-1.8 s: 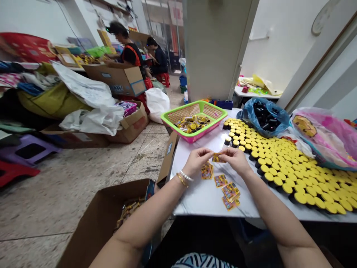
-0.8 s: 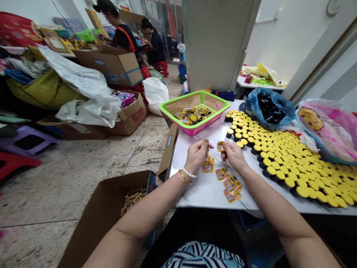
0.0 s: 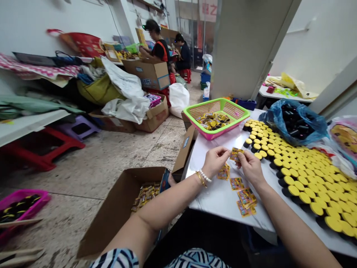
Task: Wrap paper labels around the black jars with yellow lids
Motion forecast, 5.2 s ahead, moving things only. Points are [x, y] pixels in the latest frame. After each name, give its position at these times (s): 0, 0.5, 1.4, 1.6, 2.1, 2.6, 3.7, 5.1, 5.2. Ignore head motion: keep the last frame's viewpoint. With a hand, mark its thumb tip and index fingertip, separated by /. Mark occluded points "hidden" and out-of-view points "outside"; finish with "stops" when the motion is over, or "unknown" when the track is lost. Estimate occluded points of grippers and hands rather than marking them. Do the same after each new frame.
black jar with yellow lid: [260, 157] [260, 157] [260, 157] [260, 157] [260, 157] [260, 157] [244, 149] stops
left hand: [233, 151]/[232, 155] [234, 153]/[233, 152] [238, 149]/[235, 150] [237, 151]/[235, 151] [232, 150]/[233, 149] [241, 154]/[232, 152] [230, 149]/[231, 150] [232, 148]/[230, 146] [234, 151]/[231, 141]
right hand: [240, 153]/[238, 160] [240, 154]/[239, 155] [242, 152]/[242, 156] [241, 152]/[240, 155] [240, 153]/[238, 156] [240, 153]/[238, 157] [249, 152]/[246, 145] [244, 155]/[249, 150] [244, 156]/[248, 149]

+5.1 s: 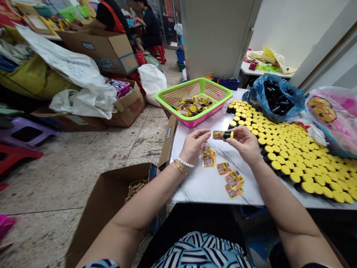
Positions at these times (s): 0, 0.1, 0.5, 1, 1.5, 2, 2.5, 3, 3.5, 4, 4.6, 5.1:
yellow printed paper label: [218, 135] [217, 136] [215, 140] [212, 143] [212, 141] [213, 146] [211, 144] [215, 145] hidden hidden hidden hidden
black jar with yellow lid: [226, 135] [224, 136] [219, 140] [214, 143] [214, 141] [214, 146] [212, 144] [216, 146] hidden hidden hidden hidden
black jar with yellow lid: [247, 136] [247, 136] [247, 136] [247, 136] [247, 136] [247, 136] [247, 136] [247, 136] [245, 136] [232, 142] hidden hidden
yellow printed paper label: hidden hidden hidden hidden hidden hidden hidden hidden hidden [208, 156] [210, 149] [217, 148]
left hand: [212, 134]/[210, 132] [214, 137]/[211, 126] [218, 143]/[218, 136] [222, 148]/[220, 141] [219, 142]/[217, 138] [215, 136]/[215, 143] [213, 134]/[215, 144] [217, 133]/[217, 145] [212, 138]/[209, 134] [211, 155]/[211, 157] [211, 149]/[210, 147] [219, 146]/[213, 151]
right hand: [226, 140]/[231, 133] [225, 141]/[229, 133] [222, 145]/[223, 135] [217, 150]/[221, 142] [217, 147]/[220, 140] [217, 150]/[216, 139] [216, 148]/[216, 143] [219, 148]/[218, 139] [243, 137]/[246, 131] [228, 145]/[231, 136] [222, 144]/[222, 144] [216, 146]/[218, 150]

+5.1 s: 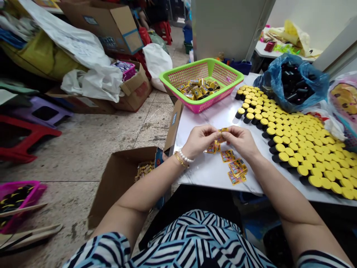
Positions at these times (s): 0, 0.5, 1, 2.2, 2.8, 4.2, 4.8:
yellow printed paper label: [222, 134] [224, 130] [219, 129] [213, 127] [212, 129] [212, 126] [215, 130]
left hand: [225, 132]/[218, 137] [217, 126]/[217, 132] [218, 129]/[216, 131] [211, 126]/[211, 125] [211, 125]/[211, 126] [210, 126]/[210, 126] [212, 126]/[213, 130]
right hand: [221, 132]/[222, 136] [226, 126]/[225, 135] [219, 134]/[217, 127] [226, 129]/[228, 121] [223, 137]/[225, 127] [225, 134]/[228, 125] [223, 136]/[226, 128]

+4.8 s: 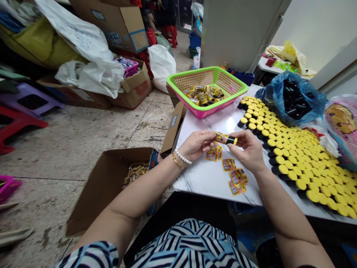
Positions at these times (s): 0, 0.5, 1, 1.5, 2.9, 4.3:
black jar with yellow lid: [229, 140] [221, 140] [220, 140] [222, 138] [220, 146] [219, 145]
left hand: [219, 135]/[219, 138] [222, 140]/[221, 137] [221, 138]/[218, 135] [222, 139]/[220, 134] [222, 134]/[221, 150] [223, 135]/[219, 149]
right hand: [228, 145]/[232, 137] [224, 148]/[226, 136] [226, 146]/[225, 136] [225, 145]/[226, 135] [227, 152]/[227, 147] [222, 146]/[223, 144]

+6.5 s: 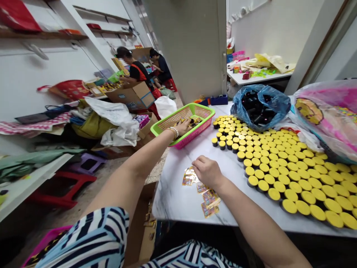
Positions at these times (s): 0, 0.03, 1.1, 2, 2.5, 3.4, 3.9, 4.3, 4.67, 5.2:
black jar with yellow lid: [215, 142] [215, 142] [206, 159] [198, 159] hidden hidden hidden [207, 160] [196, 156] [194, 160]
yellow printed paper label: hidden hidden hidden [181, 175] [191, 159] [187, 166] [187, 168] [186, 161] stops
left hand: [194, 128]/[191, 120] [193, 127]/[189, 118] [209, 164]/[208, 152] [179, 176]/[181, 175] [185, 163]/[184, 159] [185, 167]/[185, 159] [188, 170]/[190, 169] [184, 160]/[187, 161] stops
right hand: [195, 166]/[193, 166] [195, 165]/[193, 166] [208, 152]/[207, 151] [192, 162]/[194, 164] [194, 158]/[197, 160] [189, 165]/[191, 168] [190, 163]/[191, 165] [205, 162]/[205, 156] [193, 160]/[196, 150] [190, 162]/[193, 155]

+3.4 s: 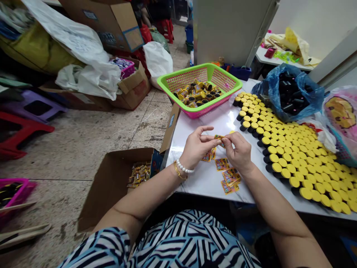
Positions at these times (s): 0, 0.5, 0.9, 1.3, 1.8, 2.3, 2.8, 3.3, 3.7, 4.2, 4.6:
black jar with yellow lid: hidden hidden [230, 137] [231, 131] [226, 134] [226, 133] [229, 133] [223, 136] [216, 137] stops
yellow printed paper label: [220, 140] [220, 142] [215, 134] [214, 134] [216, 135] [216, 133] [217, 134] [218, 135] [213, 136] stops
left hand: [224, 141]/[215, 131] [226, 145]/[223, 145] [214, 133]/[215, 134] [213, 133]/[213, 132] [214, 132]/[215, 133] [214, 133]/[214, 132] [215, 133]/[212, 134] [219, 136]/[219, 132] [221, 141]/[220, 137] [220, 139]/[219, 136] [219, 135]/[218, 132]
right hand: [224, 139]/[222, 143] [227, 138]/[222, 140] [230, 140]/[230, 133] [232, 135]/[233, 123] [225, 136]/[227, 129] [225, 138]/[228, 129] [226, 138]/[232, 128] [221, 142]/[226, 131] [222, 143]/[220, 135] [220, 144]/[220, 137] [218, 142]/[222, 135]

